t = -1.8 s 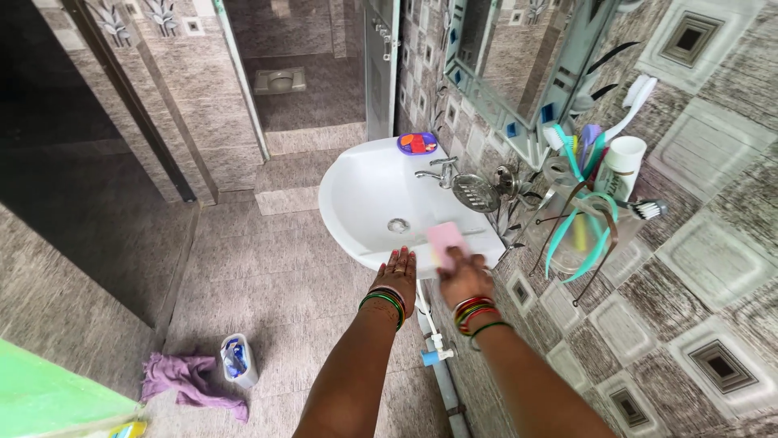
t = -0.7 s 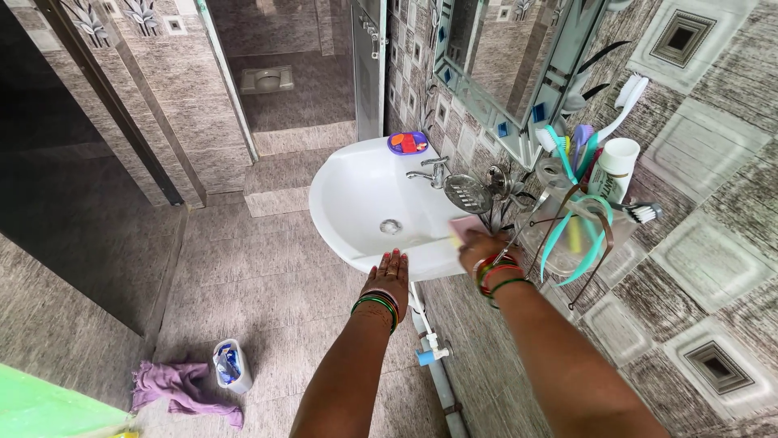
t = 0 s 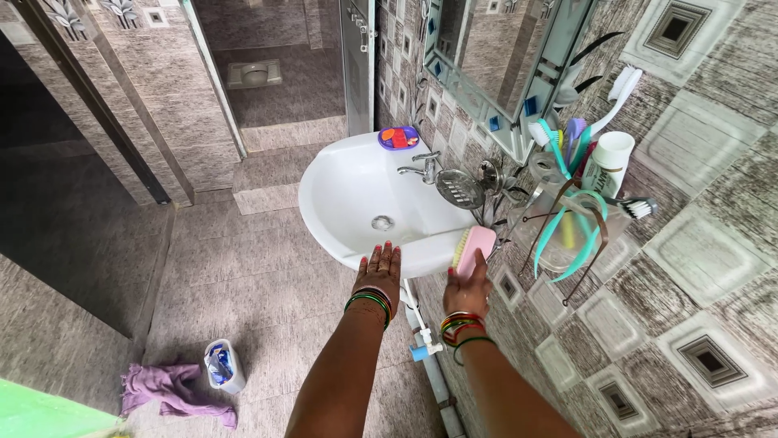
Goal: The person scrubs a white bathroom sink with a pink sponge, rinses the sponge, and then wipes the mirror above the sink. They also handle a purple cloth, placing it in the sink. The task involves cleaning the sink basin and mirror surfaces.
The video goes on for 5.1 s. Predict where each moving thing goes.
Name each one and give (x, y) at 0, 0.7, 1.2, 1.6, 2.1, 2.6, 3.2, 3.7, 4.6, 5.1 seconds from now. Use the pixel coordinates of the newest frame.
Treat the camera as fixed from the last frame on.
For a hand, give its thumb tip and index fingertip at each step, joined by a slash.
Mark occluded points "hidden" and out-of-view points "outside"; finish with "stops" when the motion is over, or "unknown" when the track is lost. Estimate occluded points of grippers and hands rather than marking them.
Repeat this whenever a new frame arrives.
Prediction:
pink scrub brush: (474, 252) (471, 231) (432, 280) (422, 275) (417, 248) (393, 251) (393, 255) (355, 243) (358, 232) (363, 244)
left hand: (383, 288)/(396, 248) (381, 293)/(396, 247) (376, 299)/(398, 249) (379, 293)/(399, 247) (371, 295)/(393, 248) (370, 293)/(377, 252) (370, 294)/(376, 252) (338, 255)/(328, 236) (364, 248)/(361, 229) (370, 249)/(355, 236)
right hand: (452, 271)/(481, 251) (460, 245)/(473, 222) (440, 268)/(431, 272) (435, 265)/(417, 277) (422, 263)/(434, 254) (402, 283)/(409, 252) (405, 280)/(409, 254) (360, 258)/(367, 245) (412, 241)/(415, 237) (408, 242)/(411, 238)

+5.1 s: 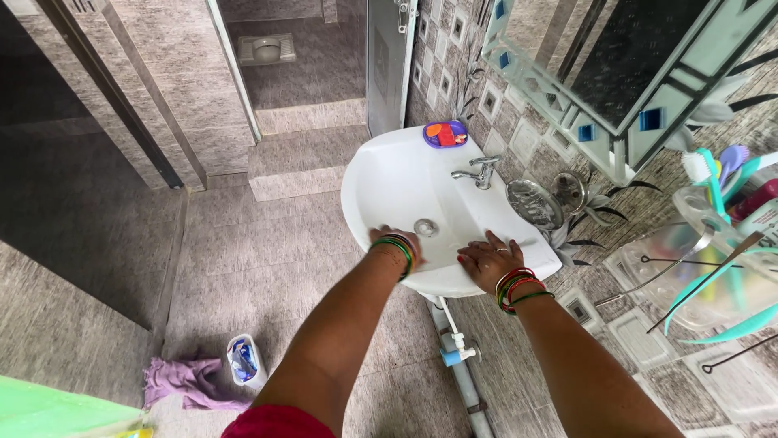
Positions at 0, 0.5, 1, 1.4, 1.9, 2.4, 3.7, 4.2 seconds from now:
pink scrub brush: (414, 257) (417, 267) (401, 253) (389, 243) (400, 239) (400, 247) (437, 258) (399, 253)
left hand: (425, 265)/(405, 247) (423, 268)/(417, 255) (451, 265)/(430, 264) (420, 270)/(414, 248) (412, 250)/(400, 234) (412, 262)/(401, 237) (452, 271)/(437, 257) (414, 261)/(397, 244)
right hand: (464, 257)/(463, 250) (461, 260)/(461, 254) (459, 254)/(467, 234) (462, 253)/(472, 229) (461, 252)/(467, 234) (467, 252)/(468, 246) (475, 258)/(477, 246) (477, 256)/(477, 246)

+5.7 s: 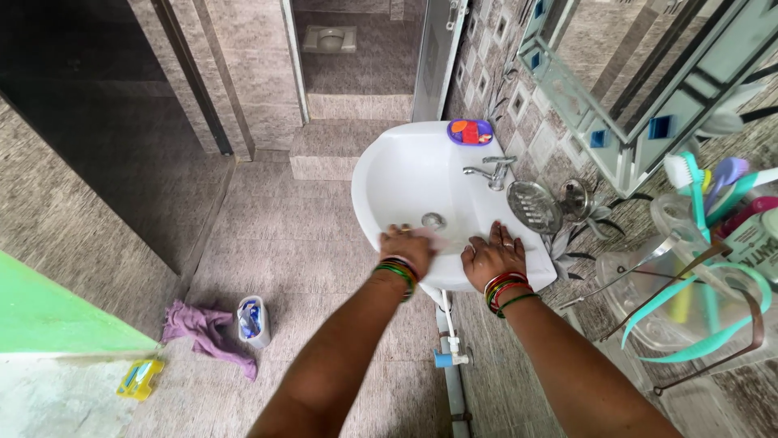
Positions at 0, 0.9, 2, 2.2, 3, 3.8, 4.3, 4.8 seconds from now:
pink scrub brush: (423, 241) (383, 218) (392, 214) (403, 227) (425, 251) (509, 236) (505, 217) (508, 202)
left hand: (429, 252)/(417, 242) (415, 250)/(405, 233) (397, 227)/(392, 214) (413, 240)/(407, 219) (414, 269)/(427, 243) (437, 281)/(424, 253) (437, 292)/(423, 247) (410, 278)/(410, 275)
right hand: (471, 249)/(476, 239) (473, 245)/(478, 233) (487, 246)/(511, 226) (487, 246)/(511, 229) (420, 273)/(421, 215) (496, 254)/(512, 235) (498, 233)/(512, 214) (502, 217)/(519, 204)

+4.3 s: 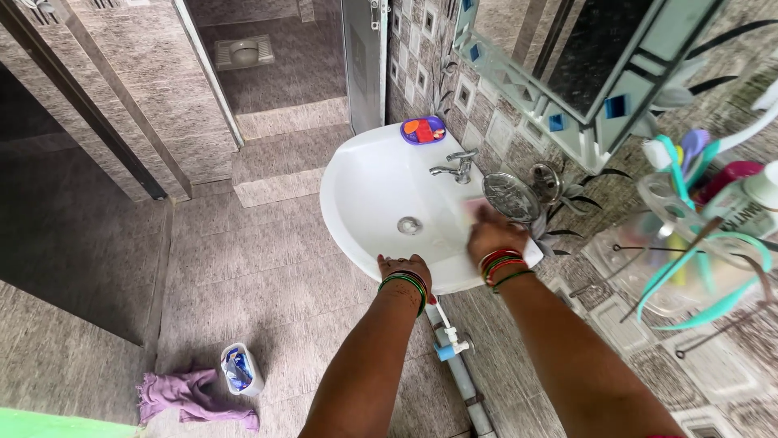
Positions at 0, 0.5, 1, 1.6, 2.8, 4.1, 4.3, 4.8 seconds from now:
pink scrub brush: (478, 213) (475, 197) (493, 211) (506, 232) (498, 232) (512, 253) (498, 268) (462, 268)
left hand: (433, 303)/(406, 261) (406, 299)/(403, 295) (416, 293)/(403, 257) (419, 326)/(423, 262) (433, 317)/(436, 252) (415, 308)/(442, 258) (423, 313)/(446, 265) (431, 305)/(443, 264)
right hand: (475, 230)/(483, 209) (474, 213)/(486, 197) (490, 228)/(504, 212) (495, 247)/(507, 226) (495, 247)/(505, 226) (494, 278)/(512, 250) (484, 295)/(502, 262) (456, 297)/(465, 266)

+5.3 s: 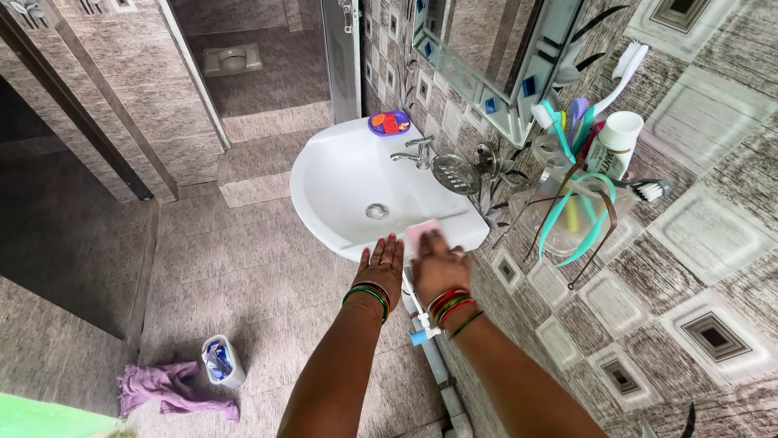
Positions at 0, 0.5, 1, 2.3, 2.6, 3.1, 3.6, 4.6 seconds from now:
pink scrub brush: (424, 237) (445, 229) (473, 218) (455, 152) (446, 165) (448, 157) (466, 132) (473, 138)
left hand: (391, 275)/(399, 241) (385, 280)/(399, 241) (386, 279)/(399, 238) (387, 288)/(378, 235) (389, 271)/(381, 249) (468, 151)/(455, 154) (482, 151)/(454, 139) (486, 161)/(462, 141)
right hand: (415, 262)/(427, 235) (435, 246)/(446, 223) (464, 237)/(475, 219) (440, 167)/(450, 161) (434, 184)/(445, 176) (437, 207)/(458, 159) (468, 215)/(494, 174) (474, 221)/(501, 178)

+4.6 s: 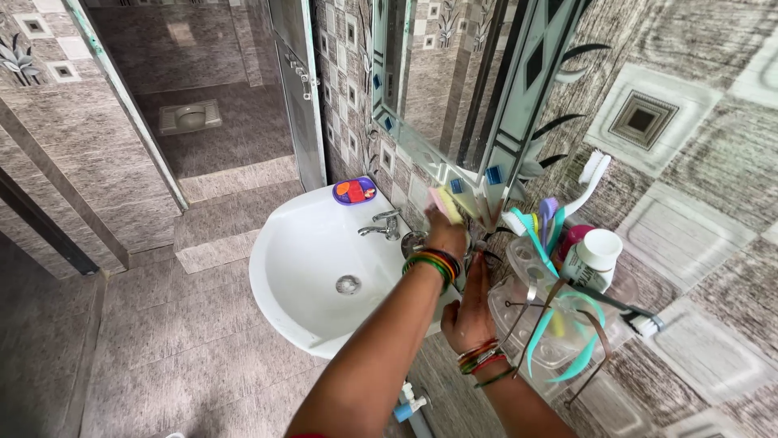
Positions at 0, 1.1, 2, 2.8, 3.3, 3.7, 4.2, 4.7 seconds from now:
pink scrub brush: (446, 206) (422, 249) (422, 239) (429, 286) (434, 286) (435, 285) (433, 251) (427, 247)
left hand: (461, 229)/(435, 208) (406, 273)/(427, 252) (415, 281)/(423, 234) (422, 276)/(426, 269) (429, 274)/(431, 263) (417, 264)/(422, 263) (420, 293)/(426, 263) (421, 297)/(429, 254)
right hand: (456, 303)/(479, 257) (448, 298)/(455, 281) (486, 268)/(443, 247) (485, 288)/(456, 276) (474, 277)/(447, 269) (451, 273)/(432, 263) (456, 259)/(441, 253) (453, 255)/(436, 250)

